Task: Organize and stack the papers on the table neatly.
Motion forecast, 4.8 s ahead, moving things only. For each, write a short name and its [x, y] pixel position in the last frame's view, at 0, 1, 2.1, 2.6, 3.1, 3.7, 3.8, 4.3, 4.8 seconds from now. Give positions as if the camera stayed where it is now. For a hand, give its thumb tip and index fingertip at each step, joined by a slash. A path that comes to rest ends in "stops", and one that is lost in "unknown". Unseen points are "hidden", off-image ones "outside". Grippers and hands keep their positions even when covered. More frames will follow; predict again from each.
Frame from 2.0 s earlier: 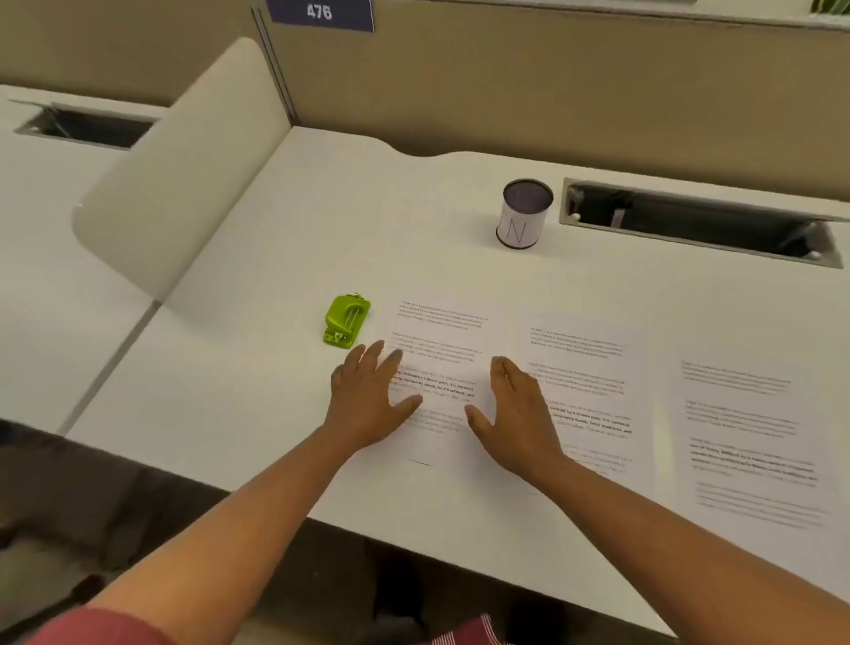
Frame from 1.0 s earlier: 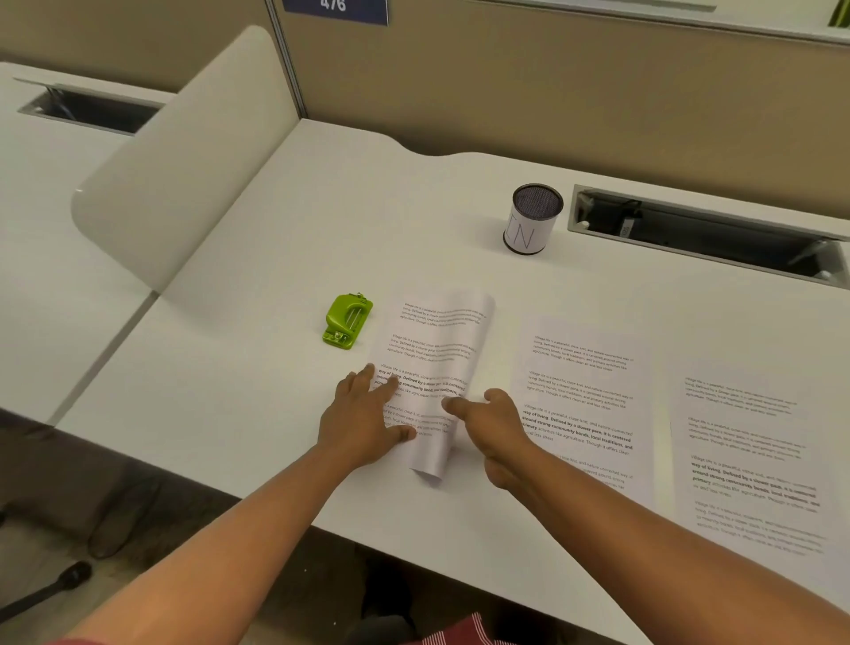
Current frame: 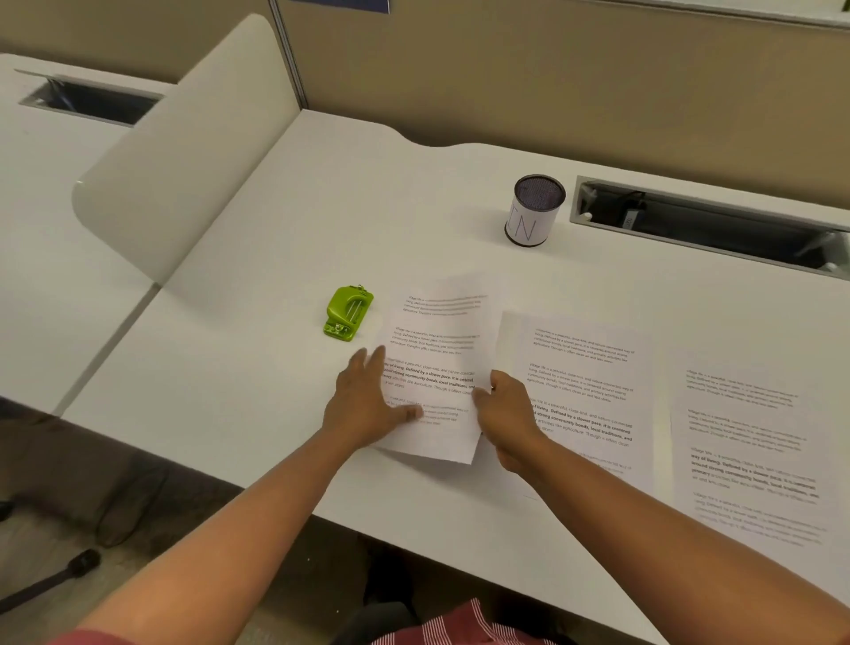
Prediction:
printed paper sheet: [436, 368] [510, 409] [510, 407] [496, 405] [493, 394] [468, 363] [473, 362] [547, 484] [594, 522]
printed paper sheet: [584, 402] [615, 411] [589, 389] [589, 412] [612, 396] [593, 368] [581, 369] [573, 372] [593, 414]
printed paper sheet: [753, 459] [753, 459] [753, 459] [753, 459] [753, 459] [753, 459] [753, 459] [753, 459] [730, 458]
left hand: [421, 407]/[376, 346] [478, 393]/[478, 386] [493, 403]/[473, 392] [492, 404]/[473, 393] [450, 368]/[443, 358] [461, 343]/[469, 346] [479, 347]/[488, 350] [518, 342]/[530, 346] [553, 396]/[558, 385]
right hand: [480, 390]/[466, 382] [613, 431]/[640, 423] [571, 412]/[572, 417] [575, 395]/[565, 395] [662, 400]/[645, 400] [666, 371]/[645, 378] [658, 375]/[637, 377] [634, 390]/[626, 371] [739, 454]/[765, 440]

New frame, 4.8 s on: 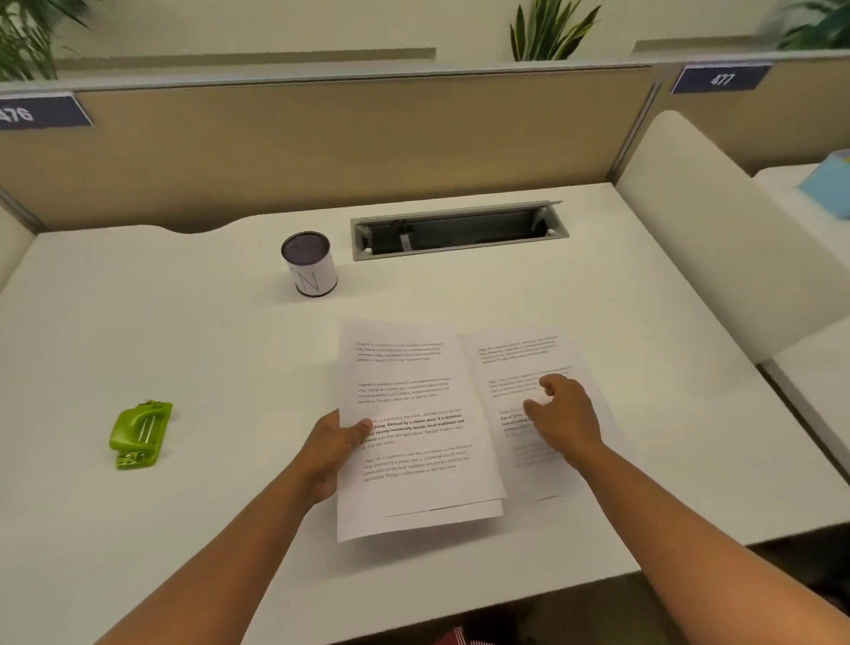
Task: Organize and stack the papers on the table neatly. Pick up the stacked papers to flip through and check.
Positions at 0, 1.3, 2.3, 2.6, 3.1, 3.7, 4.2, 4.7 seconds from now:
printed paper sheet: [414, 423] [367, 402] hidden hidden hidden hidden hidden hidden
printed paper sheet: [534, 406] [482, 364] [375, 325] [378, 356] [375, 367] [365, 381] [361, 374] [365, 374]
left hand: [371, 424]/[376, 411] [342, 399]/[344, 382] [348, 348]/[346, 333] [354, 348]/[344, 326] [343, 349]/[343, 333] [290, 357]/[332, 339] [281, 366]/[323, 342] [316, 371]/[342, 362]
right hand: [525, 403]/[541, 382] [545, 365]/[534, 367] [444, 341]/[440, 323] [436, 355]/[428, 329] [429, 366]/[421, 345] [424, 386]/[412, 365] [420, 392]/[405, 372] [423, 401]/[407, 382]

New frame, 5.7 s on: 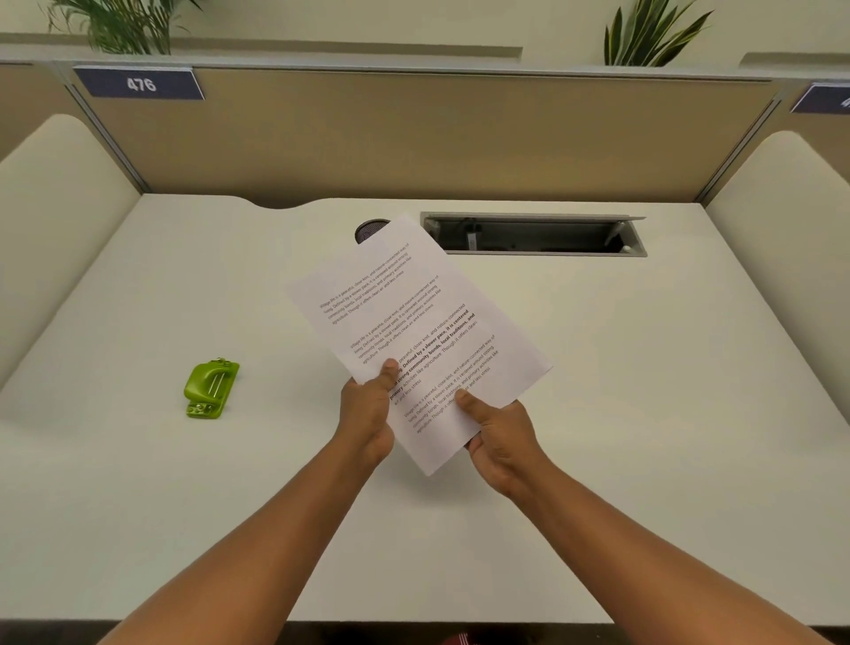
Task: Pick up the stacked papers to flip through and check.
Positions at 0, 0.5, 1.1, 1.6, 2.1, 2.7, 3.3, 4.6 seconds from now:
printed paper sheet: [418, 339] [446, 355] [442, 344] [442, 341] [440, 348] [442, 346] [446, 347] [468, 317]
left hand: [397, 364]/[393, 355] [334, 354]/[307, 340] [358, 344]/[361, 326] [372, 373]/[374, 361] [374, 379]/[371, 366] [375, 382]/[374, 366] [357, 352]/[361, 340] [380, 364]/[353, 351]
right hand: [453, 398]/[461, 369] [502, 387]/[497, 363] [509, 369]/[503, 353] [503, 388]/[494, 377] [498, 400]/[489, 392] [500, 405]/[492, 395] [506, 396]/[501, 375] [484, 352]/[482, 331]

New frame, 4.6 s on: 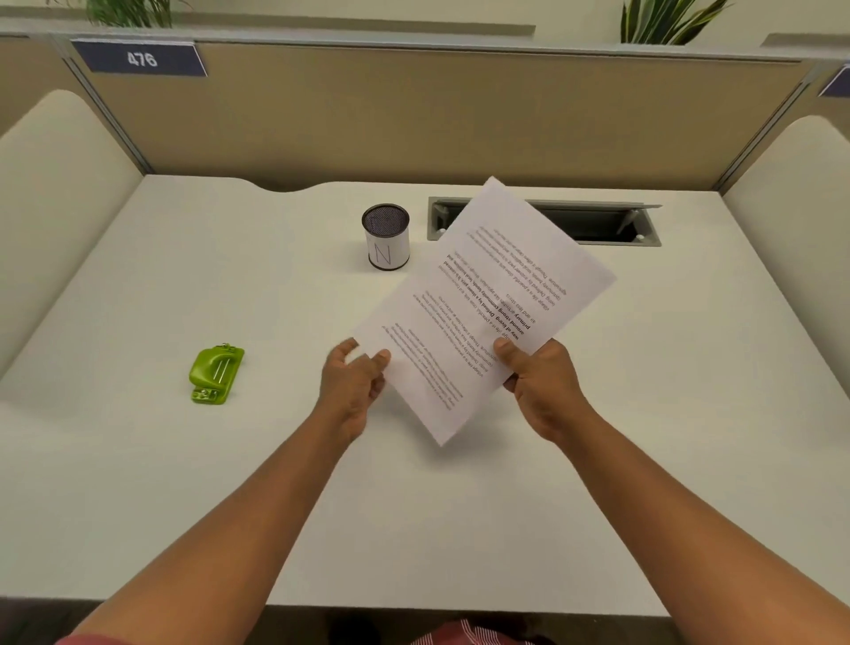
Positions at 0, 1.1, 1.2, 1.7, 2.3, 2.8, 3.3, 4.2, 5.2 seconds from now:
printed paper sheet: [478, 306] [457, 345] [456, 333] [453, 330] [453, 331] [453, 336] [440, 319] [441, 300] [444, 324]
left hand: [387, 352]/[359, 338] [410, 347]/[411, 331] [409, 339]/[411, 322] [403, 333]/[416, 320] [414, 335]/[420, 320] [417, 346]/[423, 333] [406, 344]/[406, 330] [368, 328]/[359, 307] [367, 328]/[370, 313]
right hand: [495, 342]/[492, 320] [503, 352]/[494, 329] [503, 342]/[491, 324] [487, 357]/[475, 337] [488, 362]/[474, 347] [488, 373]/[474, 362] [492, 369]/[482, 353] [504, 360]/[501, 337] [518, 357]/[512, 347]

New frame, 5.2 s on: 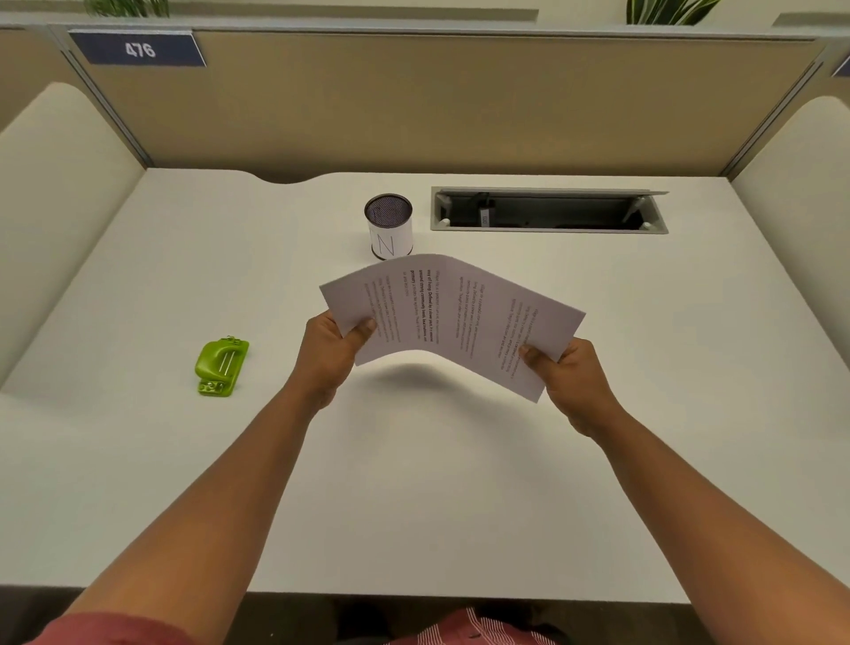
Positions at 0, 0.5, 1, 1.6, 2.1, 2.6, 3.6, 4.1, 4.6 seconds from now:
printed paper sheet: [449, 314] [449, 315] [449, 316] [451, 314] [449, 301] [469, 304] [454, 315] [453, 319] [452, 329]
left hand: [371, 318]/[374, 304] [381, 346]/[385, 335] [380, 352]/[383, 338] [381, 351]/[386, 344] [391, 361]/[391, 339] [395, 354]/[365, 335] [403, 327]/[413, 314] [406, 337]/[415, 327] [423, 349]/[418, 329]
right hand: [524, 346]/[517, 337] [519, 370]/[509, 371] [515, 377]/[503, 373] [517, 371]/[503, 366] [494, 349]/[498, 351] [504, 341]/[499, 322] [496, 342]/[480, 334] [493, 353]/[476, 351] [494, 363]/[477, 360]

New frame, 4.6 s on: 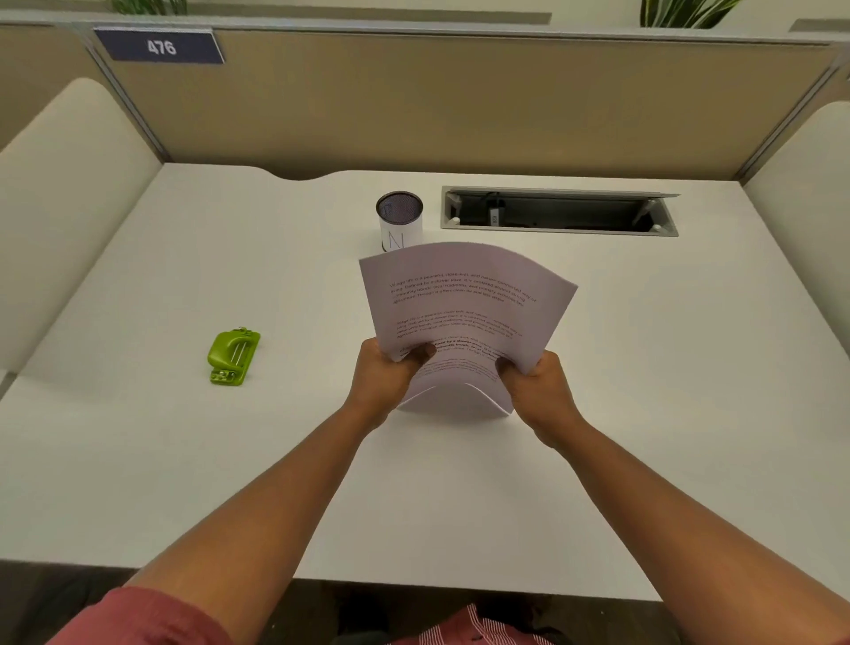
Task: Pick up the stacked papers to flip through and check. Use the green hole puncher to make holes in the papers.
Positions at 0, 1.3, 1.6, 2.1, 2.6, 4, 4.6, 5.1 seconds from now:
printed paper sheet: [461, 323] [332, 360] [324, 362] [370, 356] [483, 360] [498, 366] stops
green hole puncher: [232, 355] [225, 351] [227, 355] [269, 350] [396, 347] [436, 355] stops
left hand: [432, 343]/[427, 322] [236, 340]/[224, 330] [222, 340]/[213, 352] [268, 338]/[253, 346] [393, 339]/[380, 342] [433, 350]/[419, 350] [438, 357]/[422, 346] [436, 360]/[415, 343]
right hand: [502, 358]/[485, 355] [377, 368]/[374, 365] [367, 369]/[365, 367] [412, 360]/[409, 357] [530, 365]/[525, 364] [541, 372]/[536, 369] stops

